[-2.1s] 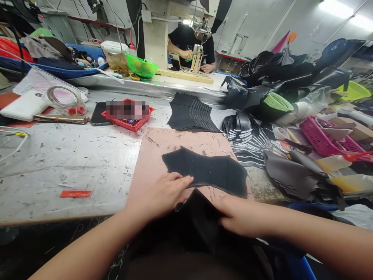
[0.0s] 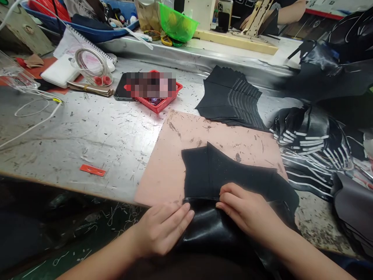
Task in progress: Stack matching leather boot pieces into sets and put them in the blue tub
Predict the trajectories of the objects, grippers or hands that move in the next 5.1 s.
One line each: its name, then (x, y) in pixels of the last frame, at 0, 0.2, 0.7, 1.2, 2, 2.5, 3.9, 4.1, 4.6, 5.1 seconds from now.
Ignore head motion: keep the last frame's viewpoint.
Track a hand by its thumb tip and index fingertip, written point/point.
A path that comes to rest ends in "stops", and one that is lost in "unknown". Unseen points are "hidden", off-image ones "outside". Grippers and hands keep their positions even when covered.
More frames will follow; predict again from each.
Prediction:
matte black pointed boot shaft panel: (236, 177) (236, 177) (236, 177) (236, 177) (236, 177) (236, 177) (229, 166) (228, 164) stops
black leather heel piece with white patches: (210, 226) (210, 226) (213, 229) (215, 222) (233, 219) (243, 226) (260, 228) (263, 230) (265, 232) (268, 233)
left hand: (181, 223)/(192, 214) (182, 221)/(192, 214) (177, 226)/(192, 212) (181, 220)/(193, 211) (193, 220)/(212, 209) (210, 220)/(224, 209) (233, 205)/(249, 205) (236, 206)/(255, 205) (250, 214)/(253, 213) (251, 215)/(257, 210)
right hand: (219, 200)/(222, 208) (219, 200)/(221, 207) (217, 200)/(223, 206) (219, 196)/(226, 203) (243, 197)/(246, 210) (254, 202)/(263, 219) (287, 216)/(292, 231) (284, 216)/(290, 231) (284, 217)/(286, 231) (291, 226)/(290, 227)

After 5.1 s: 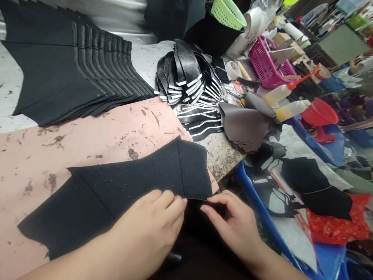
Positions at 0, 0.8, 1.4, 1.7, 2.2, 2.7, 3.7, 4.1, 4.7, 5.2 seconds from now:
matte black pointed boot shaft panel: (122, 191) (134, 184) (136, 184) (133, 183) (125, 186) (127, 187) (160, 241) hidden outside (86, 216)
black leather heel piece with white patches: (194, 235) (200, 228) (203, 224) (202, 224) (201, 224) (194, 225) (194, 251) (258, 175) (104, 254) (135, 269)
left hand: (176, 226)/(182, 209) (170, 222)/(189, 202) (171, 222)/(189, 202) (170, 221)/(188, 202) (175, 220)/(194, 198) (170, 218)/(186, 202) outside outside outside outside
right hand: (206, 204)/(206, 205) (211, 200)/(219, 196) (209, 195)/(223, 195) (208, 192)/(220, 193) (201, 193)/(215, 193) (206, 195)/(218, 195) (245, 251)/(227, 240) unknown

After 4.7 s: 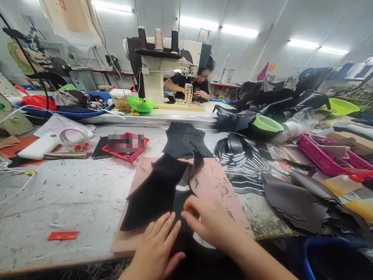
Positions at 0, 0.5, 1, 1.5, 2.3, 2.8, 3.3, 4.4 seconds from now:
matte black pointed boot shaft panel: (154, 191) (184, 188) (189, 188) (187, 185) (174, 151) stops
black leather heel piece with white patches: (186, 206) (189, 237) (192, 230) (194, 221) (175, 176) (181, 171) stops
black leather U-shaped toe piece: hidden hidden hidden hidden hidden hidden (239, 136) (223, 222)
left hand: (177, 247)/(179, 221) (159, 245)/(173, 227) (152, 230)/(170, 217) (145, 227)/(168, 214) (152, 177)/(162, 173) (153, 179)/(162, 173) (153, 175)/(159, 171) (263, 253)/(275, 257)
right hand: (185, 213)/(182, 211) (211, 217)/(203, 215) (215, 221)/(203, 205) (223, 201)/(219, 186) (189, 166)/(184, 159) (218, 147)/(217, 145) (245, 140)/(249, 133) (286, 257)/(268, 257)

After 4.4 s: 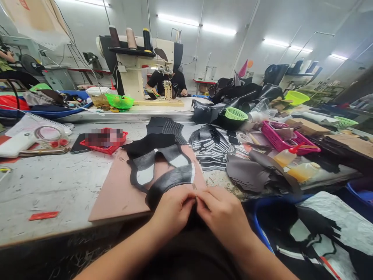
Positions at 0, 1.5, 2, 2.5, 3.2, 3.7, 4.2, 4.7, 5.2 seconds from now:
matte black pointed boot shaft panel: (152, 143) (152, 143) (152, 143) (152, 143) (152, 143) (145, 145) (159, 124) (167, 162) (164, 144)
black leather heel piece with white patches: (156, 159) (156, 159) (156, 159) (156, 159) (156, 159) (157, 154) (148, 136) (154, 155) (162, 155)
black leather U-shaped toe piece: (168, 183) (188, 211) (188, 220) (184, 221) (117, 198) (121, 198) (124, 187) stops
left hand: (193, 199)/(201, 200) (185, 184)/(182, 184) (184, 193)/(188, 194) (184, 193)/(184, 197) (127, 161)/(127, 161) (149, 159)/(154, 162) (149, 132)/(163, 135) (134, 147)/(138, 143) unknown
right hand: (202, 196)/(195, 200) (191, 180)/(187, 185) (187, 185)/(186, 191) (189, 190)/(183, 195) (199, 188)/(199, 196) (161, 143)/(163, 144) (164, 130)/(163, 128) (194, 160)/(178, 168) (194, 162)/(185, 162)

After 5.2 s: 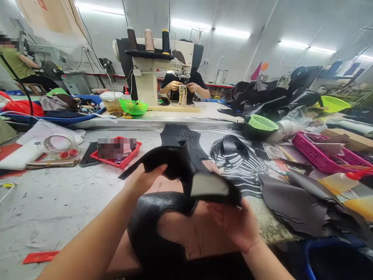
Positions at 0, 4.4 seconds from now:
matte black pointed boot shaft panel: (189, 159) (180, 171)
black leather heel piece with white patches: (189, 175) (200, 197)
black leather U-shaped toe piece: (147, 227) (154, 201)
right hand: (237, 191)/(221, 188) (212, 200)/(216, 188)

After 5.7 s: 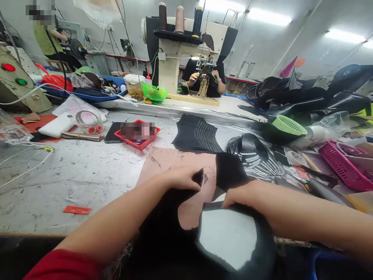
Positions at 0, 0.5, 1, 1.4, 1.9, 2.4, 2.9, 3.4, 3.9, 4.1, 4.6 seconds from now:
matte black pointed boot shaft panel: hidden outside outside outside outside outside outside outside outside (339, 267) (202, 164)
black leather heel piece with white patches: hidden (258, 206) (308, 236) (309, 234) (288, 228) (312, 241) (304, 236) (320, 257) (313, 254) (282, 198) (206, 185)
black leather U-shaped toe piece: (162, 218) (189, 264) outside outside outside outside outside outside outside (191, 279) (160, 206)
left hand: (199, 190)/(199, 182) (219, 234)/(219, 202) (256, 275)/(246, 209) (261, 272)/(246, 203) (269, 279)/(254, 248) outside/(260, 239) (275, 259)/(261, 259) (288, 262)/(270, 255) (294, 246)/(280, 243) (252, 167)/(235, 169) (209, 232)/(208, 205)

